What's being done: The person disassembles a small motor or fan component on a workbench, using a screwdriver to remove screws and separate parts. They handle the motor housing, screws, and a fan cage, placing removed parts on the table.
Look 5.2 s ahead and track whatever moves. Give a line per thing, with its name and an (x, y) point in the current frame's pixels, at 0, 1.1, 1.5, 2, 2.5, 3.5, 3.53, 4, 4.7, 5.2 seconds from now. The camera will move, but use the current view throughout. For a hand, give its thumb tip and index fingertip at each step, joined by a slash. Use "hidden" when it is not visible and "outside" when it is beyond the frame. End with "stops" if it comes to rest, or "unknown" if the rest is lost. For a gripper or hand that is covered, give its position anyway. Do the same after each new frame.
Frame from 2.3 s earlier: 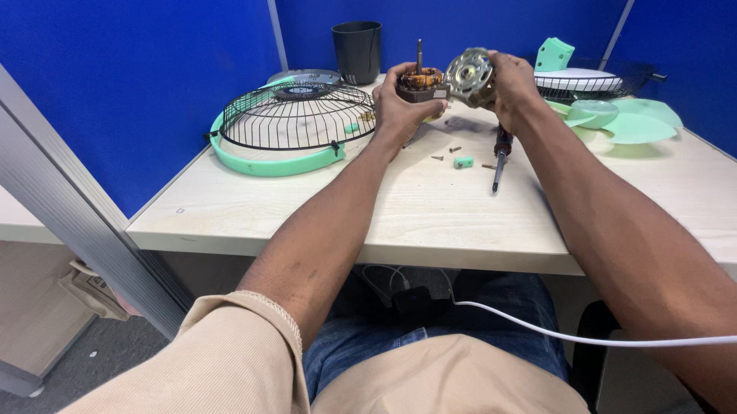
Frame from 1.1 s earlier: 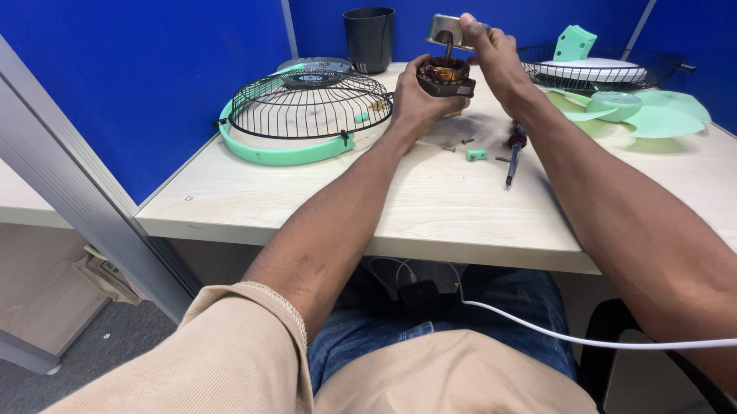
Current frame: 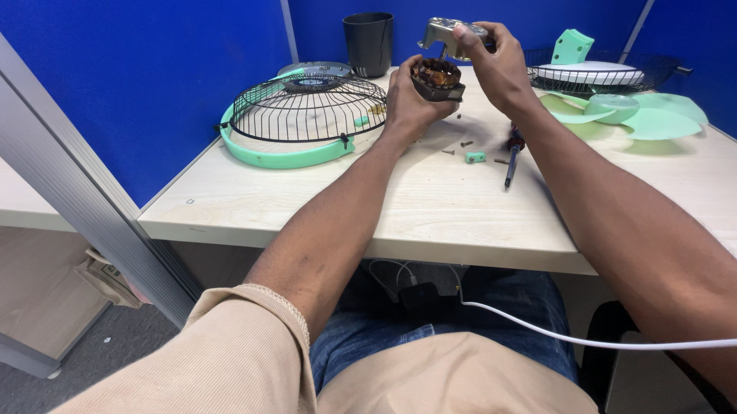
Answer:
motor body with copper windings and shaft: (438, 80) (435, 86) (434, 89) (430, 89) (449, 106) (448, 116) (448, 115) (447, 122) (434, 104) (433, 103)
perforated metal motor end cap: (450, 37) (433, 53) (438, 67) (435, 67) (443, 75) (448, 84) (449, 84) (451, 87) (436, 77) (430, 81)
left hand: (455, 111)/(417, 57) (452, 116)/(416, 60) (452, 118)/(415, 45) (455, 109)/(409, 39) (454, 84)/(398, 59) (433, 75)/(422, 70) (431, 72)/(422, 70) (427, 69)/(428, 65) (467, 116)/(406, 59) (463, 119)/(404, 64)
right hand: (462, 39)/(477, 34) (449, 52)/(452, 37) (435, 73)/(454, 58) (470, 54)/(445, 90) (462, 78)/(444, 86) (474, 56)/(440, 68) (475, 57)/(445, 68) (470, 56)/(435, 74) (454, 71)/(456, 63) (456, 65)/(455, 64)

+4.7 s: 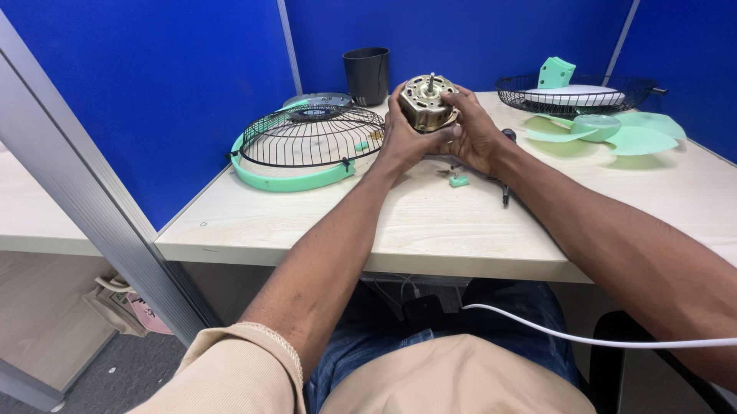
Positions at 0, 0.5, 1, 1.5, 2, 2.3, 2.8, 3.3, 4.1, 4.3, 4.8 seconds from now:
left hand: (458, 134)/(400, 85) (455, 138)/(399, 89) (423, 99)/(416, 97) (410, 93)/(411, 100) (407, 91)/(420, 92) (407, 95)/(408, 94) (437, 126)/(422, 96) (423, 122)/(413, 99) (423, 121)/(412, 98) (419, 121)/(408, 94) (415, 117)/(406, 94)
right hand: (444, 95)/(447, 87) (446, 89)/(446, 88) (455, 92)/(434, 106) (465, 80)/(430, 105) (477, 74)/(434, 101) (419, 112)/(451, 90) (447, 99)/(456, 86) (450, 107)/(443, 92) (444, 111)/(441, 83) (452, 97)/(440, 88) (453, 94)/(443, 85)

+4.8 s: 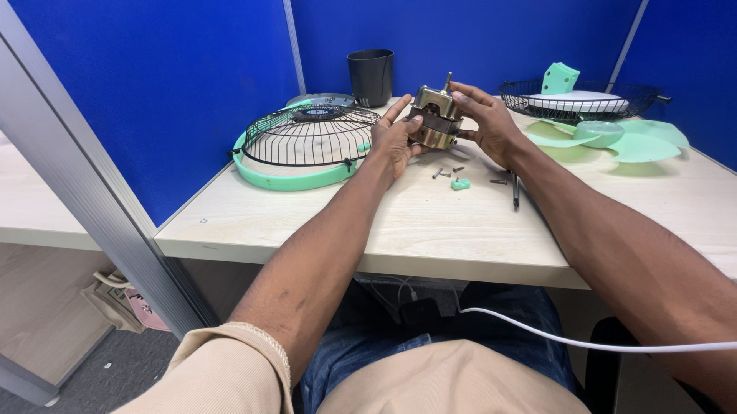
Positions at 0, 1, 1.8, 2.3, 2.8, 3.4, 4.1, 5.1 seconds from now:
motor body with copper windings and shaft: (434, 127) (438, 126) (428, 124) (428, 123) (432, 124) (441, 131) (446, 137) (448, 140)
perforated metal motor end cap: (439, 103) (436, 102) (423, 97) (421, 94) (429, 94) (440, 100) (446, 105) (444, 108)
left hand: (418, 119)/(409, 95) (423, 97)/(416, 96) (414, 93)/(412, 89) (407, 93)/(413, 87) (419, 91)/(419, 81) (435, 90)/(426, 94) (442, 97)/(424, 94) (446, 97)/(419, 111)
right hand: (457, 95)/(447, 87) (453, 99)/(445, 88) (459, 85)/(430, 104) (450, 95)/(428, 101) (463, 94)/(425, 101) (482, 83)/(441, 99) (505, 78)/(450, 97) (492, 75)/(435, 99)

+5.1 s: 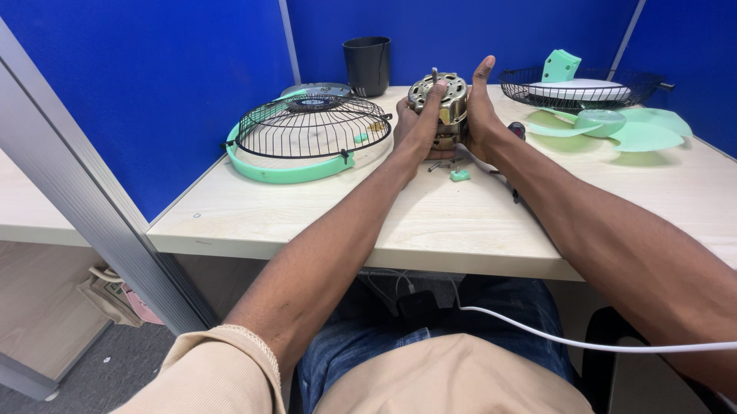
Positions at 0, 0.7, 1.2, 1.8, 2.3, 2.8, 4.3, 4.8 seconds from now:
motor body with copper windings and shaft: (446, 131) (443, 133) (440, 129) (437, 128) (437, 128) (422, 124) (425, 127) (419, 125)
perforated metal motor end cap: (441, 98) (441, 99) (442, 94) (437, 94) (437, 98) (428, 94) (426, 95) (420, 94)
small metal screw: (434, 167) (434, 167) (434, 167) (434, 167) (434, 167) (430, 170) (449, 116) (438, 116)
left hand: (443, 86)/(416, 101) (449, 93)/(418, 92) (440, 96)/(444, 113) (435, 88)/(447, 107) (433, 90)/(436, 98) (425, 102)/(390, 98) (420, 92)/(392, 89) (413, 80)/(406, 86)
right hand: (491, 63)/(432, 89) (476, 74)/(443, 94) (469, 85)/(449, 86) (467, 82)/(442, 91) (472, 74)/(448, 95) (434, 184)/(431, 165) (454, 109)/(454, 111) (439, 111)/(447, 111)

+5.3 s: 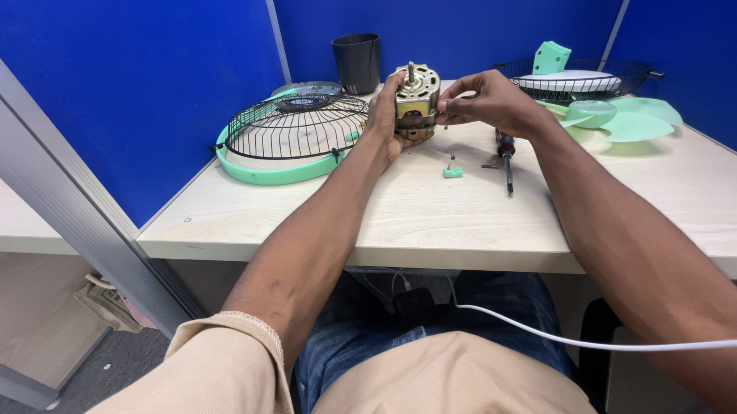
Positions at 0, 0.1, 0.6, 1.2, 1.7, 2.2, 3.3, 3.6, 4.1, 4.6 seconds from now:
motor body with copper windings and shaft: (416, 121) (415, 120) (414, 120) (414, 107) (422, 112) (423, 114) (429, 109) (430, 109) (424, 103) (422, 102)
left hand: (401, 72)/(420, 84) (400, 71)/(420, 84) (401, 74)/(412, 80) (387, 70)/(418, 83) (405, 68)/(422, 85) (408, 69)/(400, 85) (422, 138)/(417, 61) (424, 137)/(418, 72) (429, 125)/(407, 83) (440, 127)/(400, 91)
right hand: (442, 105)/(442, 106) (441, 103)/(442, 106) (442, 108)/(443, 109) (440, 106)/(442, 98) (451, 83)/(440, 86) (443, 83)/(429, 89) (445, 89)/(436, 84) (455, 79)/(436, 85) (459, 80)/(443, 82) (468, 124)/(456, 105)

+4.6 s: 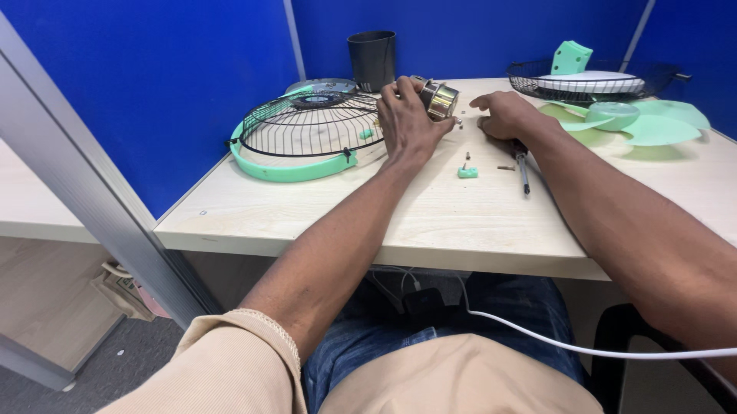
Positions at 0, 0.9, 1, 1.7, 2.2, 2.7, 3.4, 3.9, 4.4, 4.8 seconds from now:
motor body with copper windings and shaft: (438, 100) (446, 104) (444, 104) (442, 102) (441, 101) (455, 103) (456, 110) (458, 109) (454, 113) (453, 114)
perforated metal motor end cap: (418, 90) (427, 99) (424, 97) (424, 94) (421, 93) (433, 94) (429, 120) (432, 119) (427, 118) (425, 118)
left hand: (454, 126)/(415, 89) (469, 129)/(424, 100) (465, 127)/(421, 101) (465, 125)/(424, 101) (463, 124)/(422, 102) (462, 113)/(433, 99) (444, 96)/(441, 92) (449, 100)/(451, 76) (448, 104)/(457, 87) (450, 104)/(456, 89)
right hand: (483, 124)/(471, 104) (463, 93)/(468, 93) (462, 95)/(465, 91) (456, 101)/(458, 95) (454, 99)/(459, 98) (466, 96)/(474, 100) (468, 94)/(470, 97) (470, 91)/(468, 97) (465, 92)/(466, 97) (465, 96)/(466, 94)

